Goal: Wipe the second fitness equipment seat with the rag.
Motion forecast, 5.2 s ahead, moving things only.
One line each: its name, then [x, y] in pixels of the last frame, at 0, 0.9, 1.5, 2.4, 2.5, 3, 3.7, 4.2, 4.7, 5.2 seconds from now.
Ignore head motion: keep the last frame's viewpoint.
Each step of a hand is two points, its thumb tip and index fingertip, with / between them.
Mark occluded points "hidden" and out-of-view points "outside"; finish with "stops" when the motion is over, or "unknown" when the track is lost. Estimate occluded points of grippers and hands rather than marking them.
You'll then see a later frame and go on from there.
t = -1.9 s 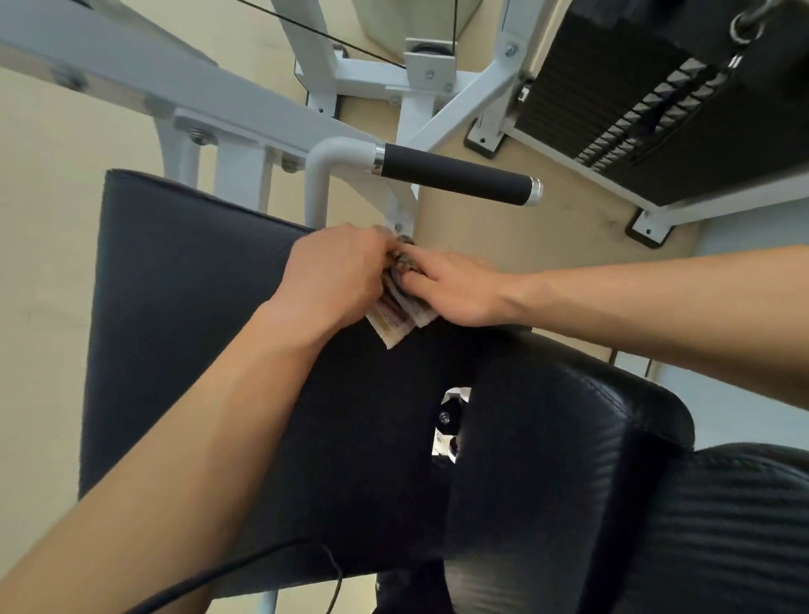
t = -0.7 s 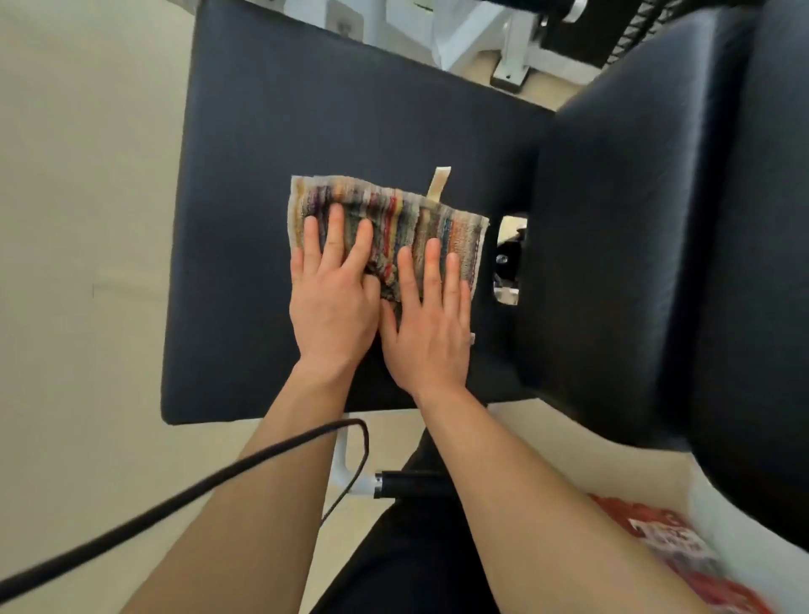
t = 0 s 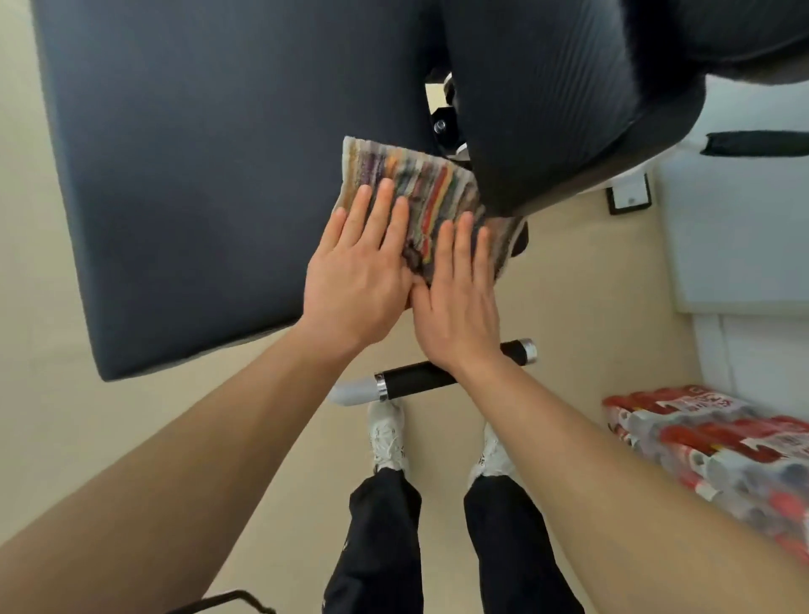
striped multicolored rag: [427, 209] [487, 234] [507, 243] [433, 242] [420, 244] [382, 256] [279, 291] [215, 312] [153, 354] [184, 344]
left hand: [410, 255]/[393, 201] [497, 256]/[472, 170] [506, 250]/[504, 183] [374, 281]/[391, 230] [369, 286]/[382, 232] [307, 302]/[329, 251] [189, 353]/[206, 302] [177, 379]/[169, 305] [99, 379]/[132, 316] [126, 371]/[176, 309]
right hand: [416, 274]/[453, 228] [522, 202]/[501, 203] [523, 205]/[499, 204] [456, 255]/[476, 259] [436, 255]/[457, 260] [410, 262]/[439, 273] [282, 284]/[351, 314] [235, 326]/[307, 316] [124, 373]/[217, 350] [163, 366]/[246, 345]

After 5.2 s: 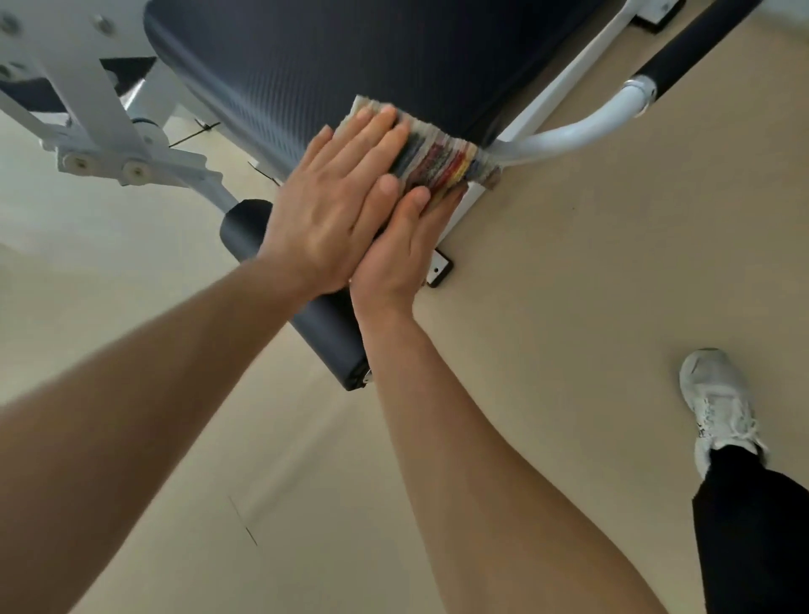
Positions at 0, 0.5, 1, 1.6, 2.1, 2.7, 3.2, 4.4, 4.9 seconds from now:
striped multicolored rag: [423, 158] [464, 85] [488, 53] outside outside outside [454, 29] [269, 113] [213, 64]
left hand: [397, 178]/[399, 129] [454, 152]/[429, 75] [481, 29]/outside outside outside outside [441, 25]/[402, 14] [204, 66]/[203, 71] [152, 35]/[170, 39]
right hand: [419, 183]/[465, 176] [445, 53]/[483, 80] outside outside outside outside [467, 79]/[465, 28] [218, 76]/[197, 47] [159, 37]/[142, 13]

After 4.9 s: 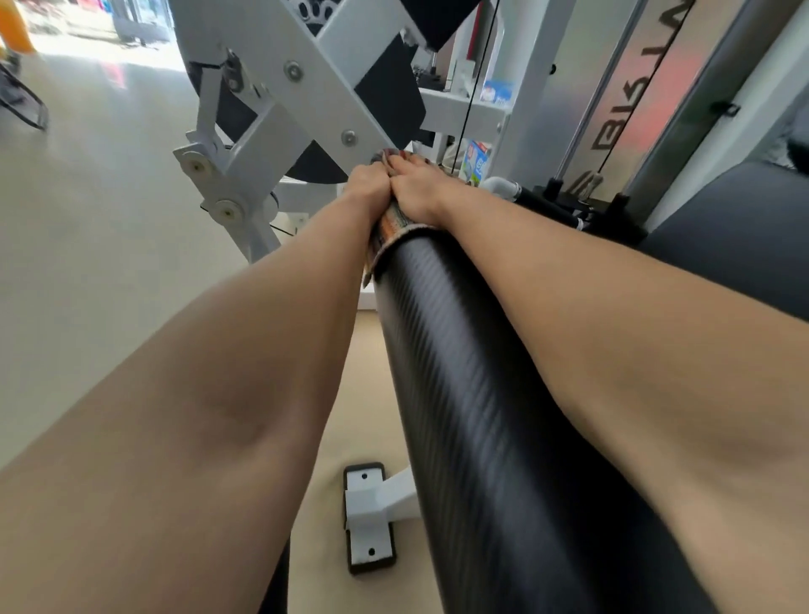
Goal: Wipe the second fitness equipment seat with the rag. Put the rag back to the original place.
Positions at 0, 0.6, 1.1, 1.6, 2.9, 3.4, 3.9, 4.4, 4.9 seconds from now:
striped multicolored rag: [396, 222] [470, 425] [490, 445] [409, 248] outside hidden hidden hidden hidden
left hand: [379, 169]/[381, 182] [419, 337]/[405, 312] [434, 362]/[407, 333] [366, 213]/[378, 218] [463, 552]/[423, 526] unknown
right hand: [392, 173]/[389, 155] [459, 388]/[454, 298] [467, 391]/[449, 308] [386, 198]/[384, 176] [597, 587]/[531, 492] unknown

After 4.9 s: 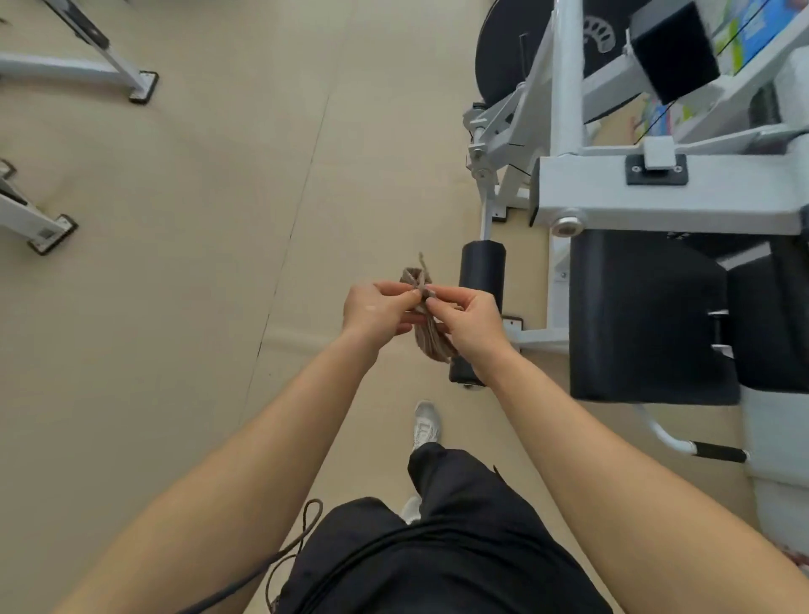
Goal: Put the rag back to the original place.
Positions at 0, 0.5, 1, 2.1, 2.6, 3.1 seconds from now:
striped multicolored rag: [427, 323] [366, 192] [315, 11] outside outside outside
left hand: [419, 294]/[416, 294] [340, 171]/[356, 163] [305, 22]/[312, 27] outside outside outside
right hand: [432, 301]/[423, 291] [358, 165]/[354, 160] outside outside outside outside

